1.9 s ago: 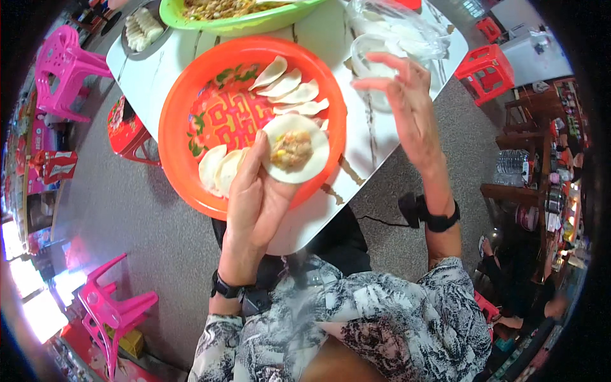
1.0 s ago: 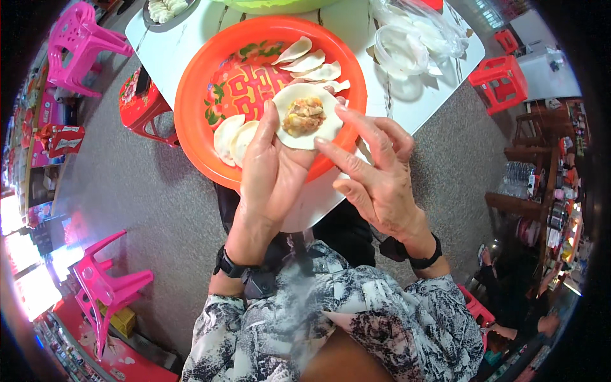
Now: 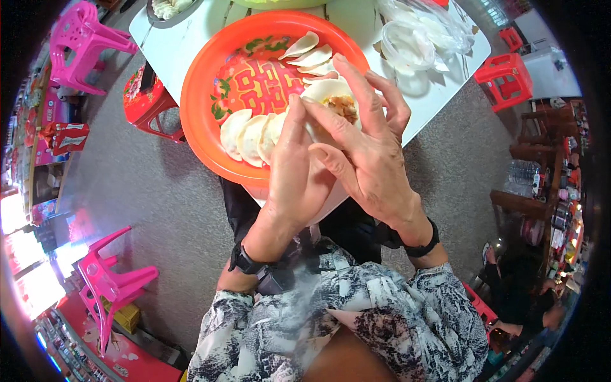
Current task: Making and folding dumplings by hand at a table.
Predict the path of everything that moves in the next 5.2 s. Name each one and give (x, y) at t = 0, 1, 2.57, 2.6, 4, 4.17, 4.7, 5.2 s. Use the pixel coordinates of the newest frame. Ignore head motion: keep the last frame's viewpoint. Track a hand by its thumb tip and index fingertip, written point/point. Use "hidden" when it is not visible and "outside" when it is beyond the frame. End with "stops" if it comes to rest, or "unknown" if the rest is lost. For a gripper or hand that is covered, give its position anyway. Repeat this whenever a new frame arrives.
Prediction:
round dumpling wrapper with filling: (334, 107) (321, 113) (311, 125) (311, 125) (318, 113) (312, 116) (280, 120) (268, 120)
left hand: (282, 98)/(341, 79) (266, 95)/(330, 74) (258, 103)/(309, 91) (258, 104)/(308, 91) (272, 95)/(317, 80) (262, 95)/(309, 75) (229, 98)/(281, 86) (218, 109)/(264, 87)
right hand: (314, 147)/(316, 107) (318, 169)/(317, 135) (418, 55)/(413, 54) (416, 55)/(412, 55) (341, 164)/(339, 140) (332, 175)/(323, 144) (333, 155)/(323, 125) (276, 178)/(270, 136)

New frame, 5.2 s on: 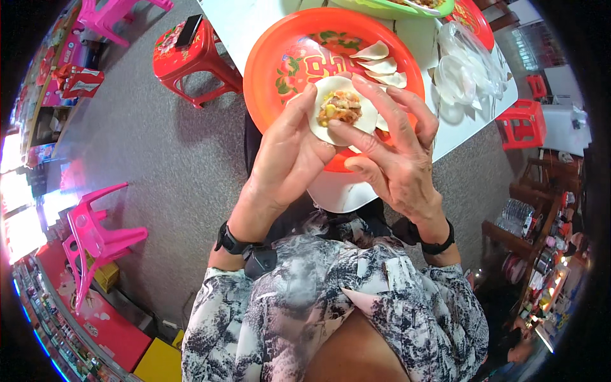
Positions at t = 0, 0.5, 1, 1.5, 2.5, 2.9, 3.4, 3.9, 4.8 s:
round dumpling wrapper with filling: (341, 110) (330, 112) (331, 121) (334, 121) (328, 116) (333, 121) (345, 131) stops
left hand: (295, 85)/(343, 79) (287, 93)/(333, 84) (287, 98)/(334, 89) (290, 95)/(338, 87) (282, 92)/(333, 84) (288, 90)/(343, 87) (301, 96)/(348, 96) (297, 94)/(349, 96) (297, 90)/(350, 95)
right hand: (342, 163)/(340, 124) (325, 162)/(323, 129) (342, 140)/(349, 98) (324, 134)/(334, 103) (359, 125)/(363, 111) (361, 118)/(359, 102) (344, 139)/(344, 118) (344, 143)/(344, 120) (369, 163)/(362, 148)

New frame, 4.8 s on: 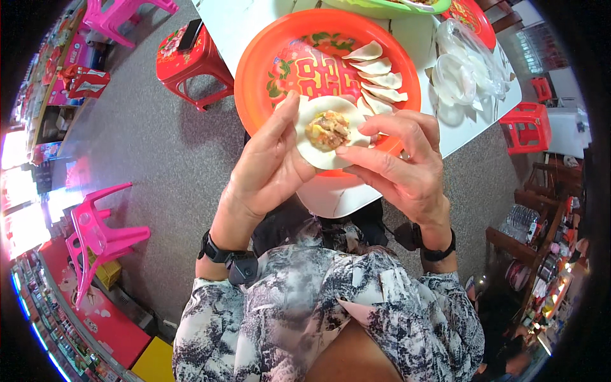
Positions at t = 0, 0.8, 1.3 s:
left hand: (284, 92)/(339, 95) (310, 112)/(341, 108) (344, 150)/(346, 118)
right hand: (359, 166)/(350, 150) (339, 143)/(341, 129) (342, 135)/(348, 117)

